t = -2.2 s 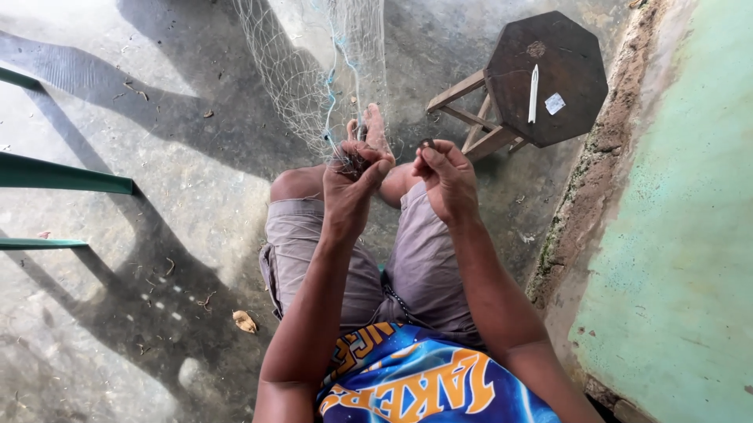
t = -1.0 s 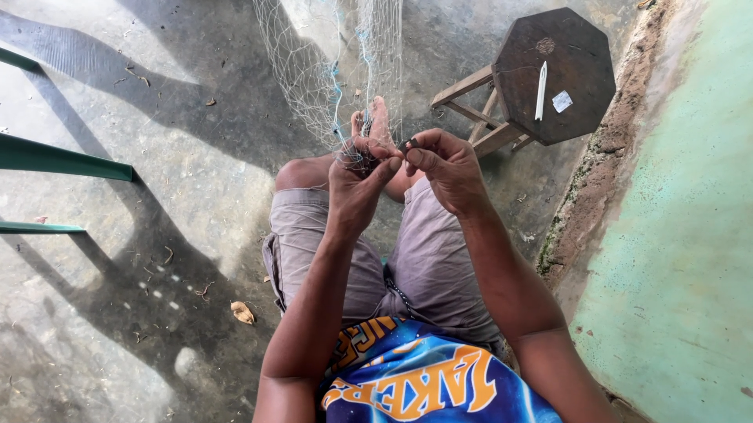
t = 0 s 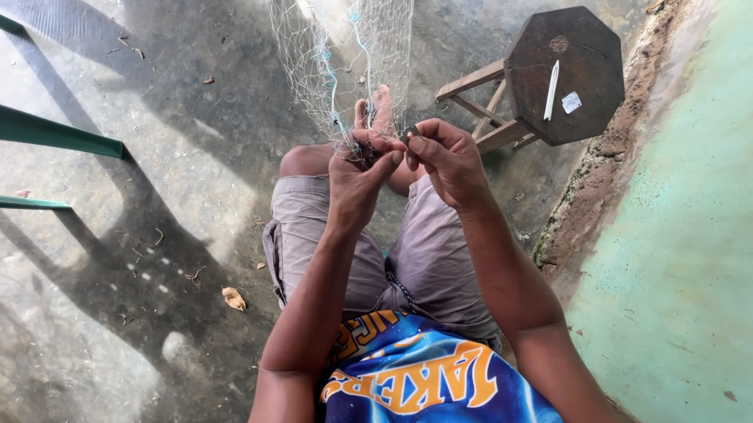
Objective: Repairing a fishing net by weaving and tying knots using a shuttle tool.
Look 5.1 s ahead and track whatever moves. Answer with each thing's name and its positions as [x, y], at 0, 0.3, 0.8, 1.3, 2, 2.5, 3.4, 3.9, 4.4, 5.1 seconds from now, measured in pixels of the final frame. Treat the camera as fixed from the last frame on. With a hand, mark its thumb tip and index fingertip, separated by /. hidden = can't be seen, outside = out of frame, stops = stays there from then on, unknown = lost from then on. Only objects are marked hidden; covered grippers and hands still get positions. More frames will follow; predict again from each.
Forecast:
nylon fishing net with blue cord: [346, 68] [346, 69] [308, 74] [325, 71] [382, 54] [404, 61] [329, 52] [407, 48] [415, 57] [388, 55]
white netting shuttle: [551, 90] [551, 90] [551, 90] [551, 90] [551, 90] [569, 71] [453, 173] [526, 193] [520, 187] [491, 178]
small razor blade: [409, 134] [404, 139] [516, 131] [540, 179] hidden hidden [558, 115] stops
left hand: [405, 152]/[386, 145] [402, 153]/[382, 147] [330, 148]/[312, 146] [287, 167]/[271, 170] [323, 164]/[314, 161] [355, 176]/[344, 175] [324, 182]/[317, 178] [368, 136]/[365, 133] [400, 143]/[397, 126] [360, 119]/[362, 116]
right hand: [411, 140]/[408, 138] [407, 146]/[404, 146] [514, 139]/[526, 132] [539, 180]/[544, 178] [571, 93]/[568, 92] [567, 76]/[570, 79] [472, 148]/[466, 141] [539, 193]/[535, 184] [532, 186]/[528, 179] [502, 179]/[496, 171]

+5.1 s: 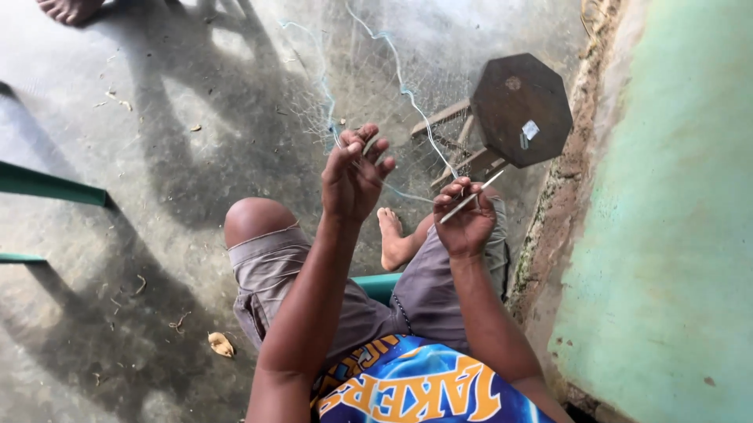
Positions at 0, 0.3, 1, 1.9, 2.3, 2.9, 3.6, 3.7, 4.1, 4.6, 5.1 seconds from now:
nylon fishing net with blue cord: [376, 94] [342, 95] [282, 95] [291, 82] [285, 77] [282, 82] [282, 96] [282, 97] [286, 99] [278, 102] [282, 95]
white netting shuttle: [473, 195] [437, 183] [342, 192] [341, 174] [329, 168] [338, 143] [377, 158] [361, 158] [363, 150] [357, 147] [362, 166]
left hand: [357, 147]/[359, 145] [326, 169]/[328, 166] [298, 180]/[293, 181] [316, 178]/[309, 177] [326, 170]/[306, 173] [327, 168]/[308, 173] [309, 164]/[299, 164] [305, 163]/[298, 163] [283, 158]/[307, 158] [279, 158]/[303, 157] [331, 182]/[318, 170]
right hand: [483, 195]/[477, 189] [446, 180]/[439, 173] [348, 199]/[349, 187] [340, 177]/[344, 174] [347, 180]/[352, 169] [317, 147]/[312, 136] [375, 159]/[368, 151] [362, 157]/[351, 150] [326, 167]/[327, 166] [320, 169]/[329, 170] [333, 166]/[333, 163]

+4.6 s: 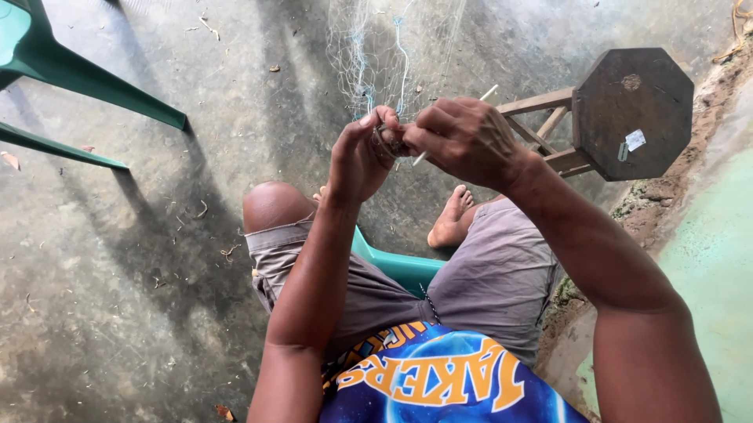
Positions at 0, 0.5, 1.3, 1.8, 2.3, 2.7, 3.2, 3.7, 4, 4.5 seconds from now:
nylon fishing net with blue cord: [382, 59] [392, 52] [388, 48] [380, 46] [397, 49] [388, 43] [379, 47] stops
white netting shuttle: [455, 125] [459, 148] [459, 149] [494, 143] [410, 191] [435, 144] [456, 146] [508, 142] [521, 150] [532, 163]
left hand: [369, 120]/[392, 123] [419, 158]/[407, 141] [408, 149]/[399, 145] [404, 146]/[391, 142] [407, 148]/[398, 142] [404, 146]/[393, 142] [404, 138]/[393, 137] [398, 132]/[386, 133] stops
right hand: [410, 141]/[419, 144] [428, 142]/[429, 138] [428, 144]/[431, 142] [515, 121]/[499, 102] [411, 169]/[407, 165] [434, 139]/[444, 125] [475, 155]/[469, 140] [538, 136]/[527, 124] [552, 143]/[541, 132] [558, 148]/[549, 139]

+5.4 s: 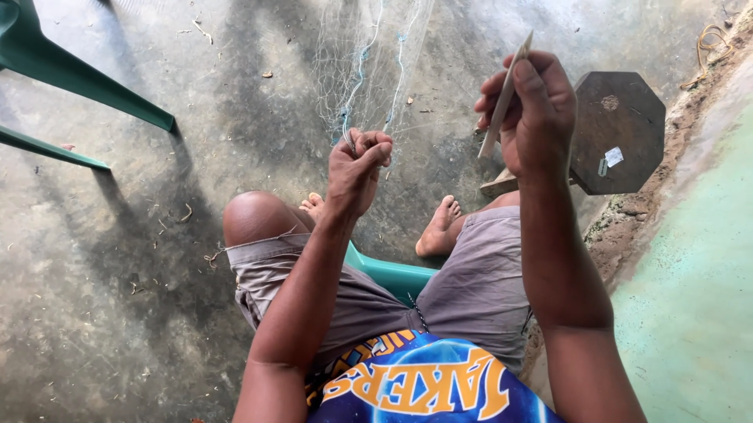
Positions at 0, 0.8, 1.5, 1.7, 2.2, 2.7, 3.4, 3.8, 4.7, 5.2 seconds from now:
nylon fishing net with blue cord: [368, 68] [366, 60] [374, 61] [376, 63] [389, 63] [379, 57] [363, 58] [362, 57] [358, 53] [367, 55]
white netting shuttle: [505, 96] [500, 82] [473, 188] [413, 215] [335, 227] [436, 149] [483, 151] [512, 102] [457, 150] [426, 166]
left hand: [388, 148]/[361, 154] [372, 144]/[367, 126] [379, 148]/[368, 146] [380, 150]/[375, 152] [389, 162]/[387, 169] [380, 148]/[378, 152] [384, 143]/[360, 145] [388, 144]/[362, 150] [365, 138]/[354, 142] [368, 131]/[350, 137]
right hand: [520, 65]/[508, 66] [518, 52]/[507, 54] [474, 179]/[469, 178] [412, 215]/[404, 208] [337, 231]/[327, 222] [438, 154]/[431, 151] [482, 138]/[463, 138] [529, 76]/[508, 90] [454, 116]/[444, 131] [404, 146]/[405, 145]

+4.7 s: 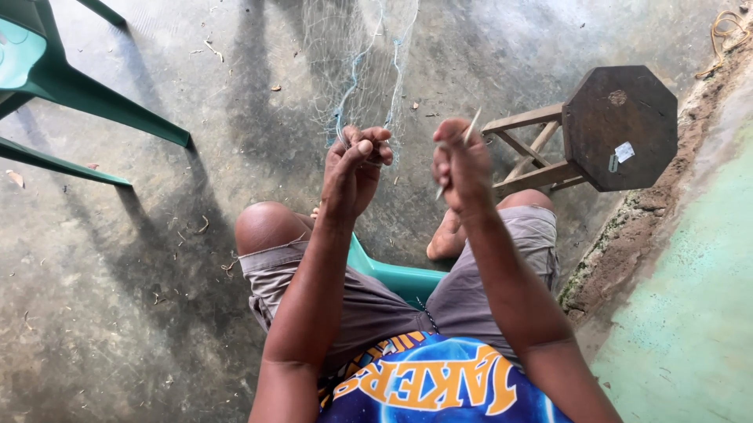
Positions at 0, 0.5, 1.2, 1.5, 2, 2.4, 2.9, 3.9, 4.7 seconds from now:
nylon fishing net with blue cord: [358, 66] [368, 66] [357, 68] [358, 66] [350, 63] [374, 67] [376, 66] [358, 51] [367, 41]
white netting shuttle: [459, 153] [429, 170] [487, 132] [490, 105] [500, 123] [347, 237] [341, 233] [395, 134] [390, 140]
left hand: [368, 146]/[358, 151] [371, 139]/[354, 145] [367, 142]/[351, 144] [372, 142]/[351, 146] [362, 140]/[348, 147] [372, 150]/[378, 164] [386, 158]/[384, 160] [355, 145]/[359, 148] [362, 143]/[367, 146]
right hand: [454, 121]/[445, 135] [408, 151]/[409, 150] [472, 105]/[469, 100] [477, 90]/[476, 85] [510, 98]/[500, 90] [345, 235]/[330, 230] [348, 233]/[332, 227] [398, 131]/[399, 129] [385, 149]/[387, 129]

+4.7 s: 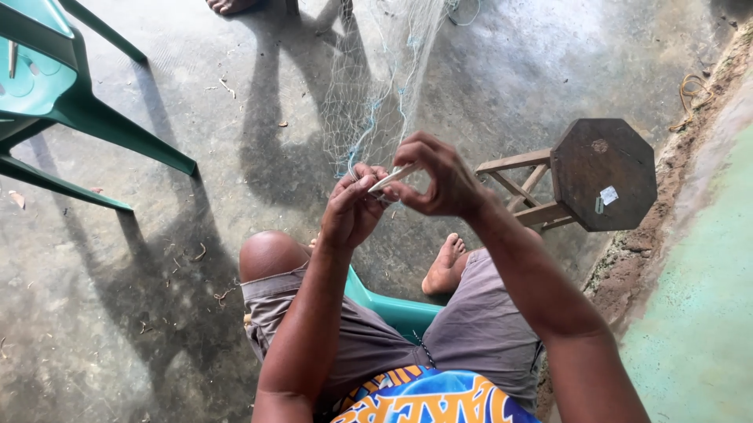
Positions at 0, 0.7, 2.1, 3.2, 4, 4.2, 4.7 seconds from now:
nylon fishing net with blue cord: [376, 89] [385, 78] [382, 93] [389, 93] [398, 100] [402, 98] [408, 100]
white netting shuttle: [394, 176] [389, 232] [420, 163] [409, 180] [411, 237] [410, 238] [471, 205]
left hand: [367, 177]/[371, 181] [372, 180]/[377, 183] [374, 175]/[376, 176] [381, 176]/[384, 178] [398, 189]/[395, 189] [400, 191]/[397, 191] [407, 192]/[404, 189]
right hand: [389, 184]/[392, 166] [432, 295]/[381, 264] [421, 167]/[418, 161] [397, 188]/[410, 167] [405, 264]/[396, 261] [401, 269]/[395, 271] [488, 219]/[488, 202]

